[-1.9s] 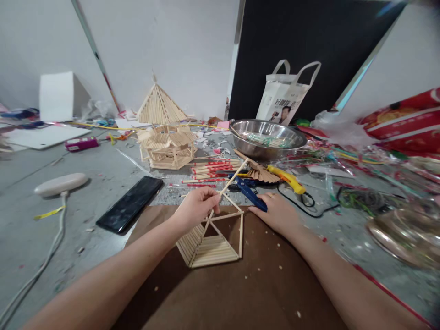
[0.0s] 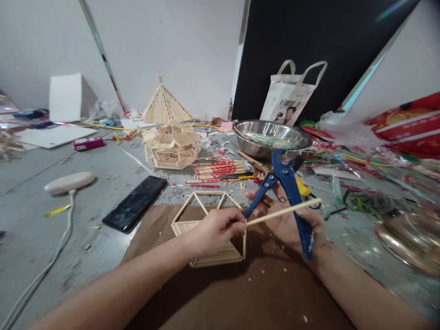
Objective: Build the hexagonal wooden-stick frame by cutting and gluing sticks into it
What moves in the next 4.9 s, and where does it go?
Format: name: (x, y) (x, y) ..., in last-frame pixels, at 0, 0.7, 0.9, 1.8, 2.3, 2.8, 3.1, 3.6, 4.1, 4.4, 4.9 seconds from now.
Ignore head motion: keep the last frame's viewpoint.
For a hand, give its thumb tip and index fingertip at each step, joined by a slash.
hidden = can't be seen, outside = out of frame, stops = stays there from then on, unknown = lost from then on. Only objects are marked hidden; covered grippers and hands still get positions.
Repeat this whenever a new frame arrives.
blue pipe cutter: (283, 183) (259, 204) (256, 207) (249, 215) stops
long wooden stick: (280, 213) (243, 170) (247, 172) (266, 192) (268, 194) (268, 196) (267, 192) (266, 192) (270, 197) stops
left hand: (244, 226)/(244, 232) (228, 193)/(225, 201) (231, 196)/(226, 203) (236, 210)/(237, 216) (234, 211)/(235, 216) (227, 212)/(229, 220) (226, 211)/(226, 220) (226, 210)/(226, 220) (231, 212)/(230, 224) (226, 211)/(235, 209) (237, 213)/(229, 227)
right hand: (295, 203)/(263, 193) (265, 218)/(258, 193) (264, 221)/(256, 194) (254, 226)/(248, 206) (254, 226)/(249, 209) (256, 228)/(248, 209) (256, 227)/(249, 212) (257, 227)/(249, 206) (259, 227)/(248, 205) (260, 230)/(246, 203) (260, 231)/(246, 200)

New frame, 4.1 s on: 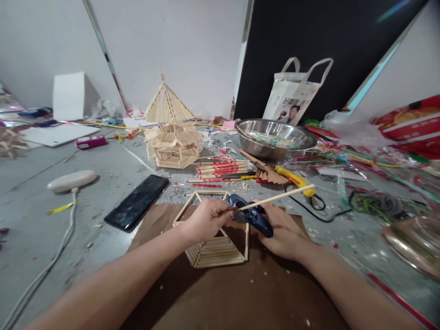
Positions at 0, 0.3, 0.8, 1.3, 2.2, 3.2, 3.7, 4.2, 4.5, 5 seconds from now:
long wooden stick: (274, 198) (271, 196) (273, 198) (277, 200) (283, 210) (284, 202) (287, 210) (289, 215) (286, 212) (266, 189)
left hand: (234, 212)/(233, 225) (228, 211)/(237, 210) (240, 214)/(231, 228) (242, 215)/(231, 231) (236, 218)/(237, 224) (234, 218)/(238, 224) (242, 221)/(237, 231) (245, 228)/(234, 236) (238, 222)/(237, 232) (231, 210)/(226, 221)
right hand: (262, 228)/(251, 205) (263, 231)/(249, 203) (263, 232)/(249, 200) (258, 229)/(250, 201) (254, 231)/(250, 204) (258, 230)/(252, 211) (257, 228)/(252, 201) (259, 232)/(251, 202) (263, 224)/(252, 206) (259, 224)/(250, 206)

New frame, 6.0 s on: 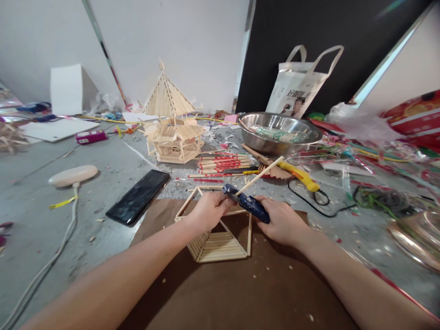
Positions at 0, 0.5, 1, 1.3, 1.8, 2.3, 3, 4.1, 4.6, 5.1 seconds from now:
blue pipe cutter: (249, 204) (257, 193) (258, 192) (261, 194) (261, 194) (261, 194) (261, 194) (261, 194) (263, 192) (263, 191)
long wooden stick: (258, 177) (233, 260) (233, 260) (233, 260) (243, 273) (275, 186) (282, 190) stops
short wooden stick piece: hidden (229, 201) (226, 212) (223, 215) (223, 222) (222, 216) (246, 215) (234, 207) hidden hidden
left hand: (234, 199)/(230, 211) (236, 202)/(233, 212) (231, 213)/(225, 218) (228, 221)/(226, 222) (222, 224)/(226, 224) (224, 220)/(225, 220) (244, 214)/(241, 215) (234, 208)/(236, 209) stops
right hand: (260, 217)/(251, 203) (263, 203)/(264, 187) (262, 199)/(267, 183) (260, 231)/(260, 229) (262, 261)/(264, 266) (280, 190)/(282, 183) (254, 221)/(249, 221) (278, 208)/(275, 215) (266, 203)/(273, 199) (269, 201)/(270, 195)

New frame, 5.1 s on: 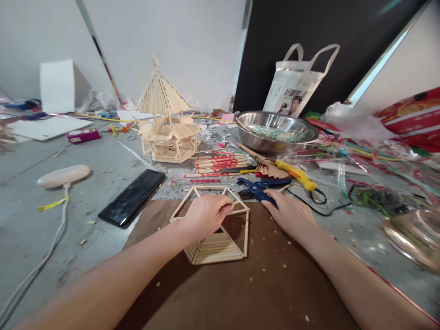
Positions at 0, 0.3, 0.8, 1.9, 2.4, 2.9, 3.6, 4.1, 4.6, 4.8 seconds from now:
blue pipe cutter: (260, 191) (265, 183) hidden (328, 200) (260, 206) (255, 209) stops
short wooden stick piece: hidden hidden (226, 189) (237, 202) (237, 204) (236, 207) stops
left hand: (230, 206)/(231, 209) (230, 206)/(230, 209) (229, 202)/(231, 204) (240, 214)/(243, 216) (231, 206)/(235, 206) (229, 208)/(228, 215) (231, 209)/(230, 217) (231, 211)/(231, 219) (226, 213)/(231, 219) (225, 213)/(232, 218)
right hand: (266, 201)/(267, 194) (268, 197)/(274, 180) unknown

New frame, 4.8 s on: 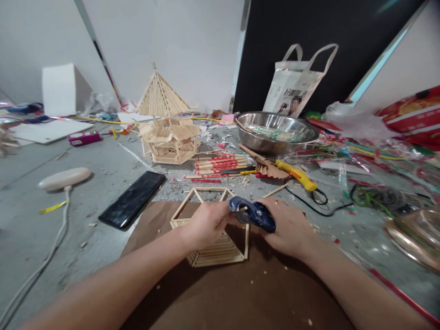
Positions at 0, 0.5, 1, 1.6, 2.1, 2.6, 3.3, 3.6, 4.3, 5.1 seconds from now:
blue pipe cutter: (253, 214) (254, 213) (254, 212) (254, 213) (254, 213) (254, 213) (255, 214) (261, 203) (253, 212) (262, 192)
short wooden stick piece: (235, 211) (237, 209) (238, 210) (238, 210) (237, 210) (236, 210) (233, 211) (239, 205) (235, 209) (220, 224)
left hand: (225, 215)/(232, 220) (227, 214)/(232, 219) (228, 215)/(235, 219) (229, 215)/(238, 218) (229, 215)/(235, 222) (230, 215)/(234, 223) (234, 214)/(235, 222) (233, 210)/(237, 215) (230, 213)/(236, 218) (220, 224)/(220, 225)
right hand: (260, 224)/(256, 206) (261, 224)/(256, 208) (262, 225)/(256, 208) (261, 224)/(257, 207) (259, 223)/(256, 206) (258, 223)/(256, 206) (257, 224)/(261, 216) (268, 217)/(261, 200) (259, 223)/(256, 206) (263, 201)/(272, 191)

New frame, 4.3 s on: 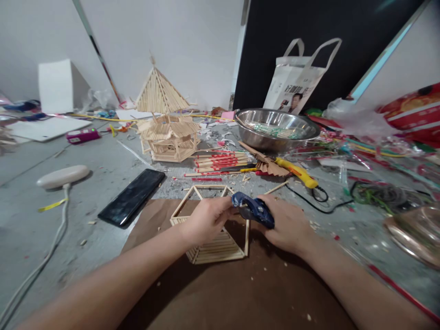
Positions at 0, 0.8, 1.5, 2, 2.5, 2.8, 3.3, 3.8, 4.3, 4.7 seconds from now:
blue pipe cutter: (254, 209) (262, 190) (261, 193) (261, 193) (260, 201) (253, 209) stops
short wooden stick piece: (235, 206) (220, 221) (218, 229) (217, 228) (234, 204) (233, 207) (231, 208) stops
left hand: (231, 210)/(236, 215) (221, 221)/(220, 222) (222, 228)/(218, 228) (220, 228)/(216, 228) (233, 206)/(233, 210) (234, 209)/(230, 215) (230, 212)/(233, 217) (230, 212)/(233, 219) (230, 213)/(233, 223) (232, 213)/(232, 222)
right hand: (259, 220)/(256, 203) (263, 199)/(272, 188) (262, 201)/(270, 191) (262, 201)/(270, 192) (265, 211)/(259, 191) (257, 218)/(253, 202) (255, 219)/(253, 203) (256, 220)/(254, 205) stops

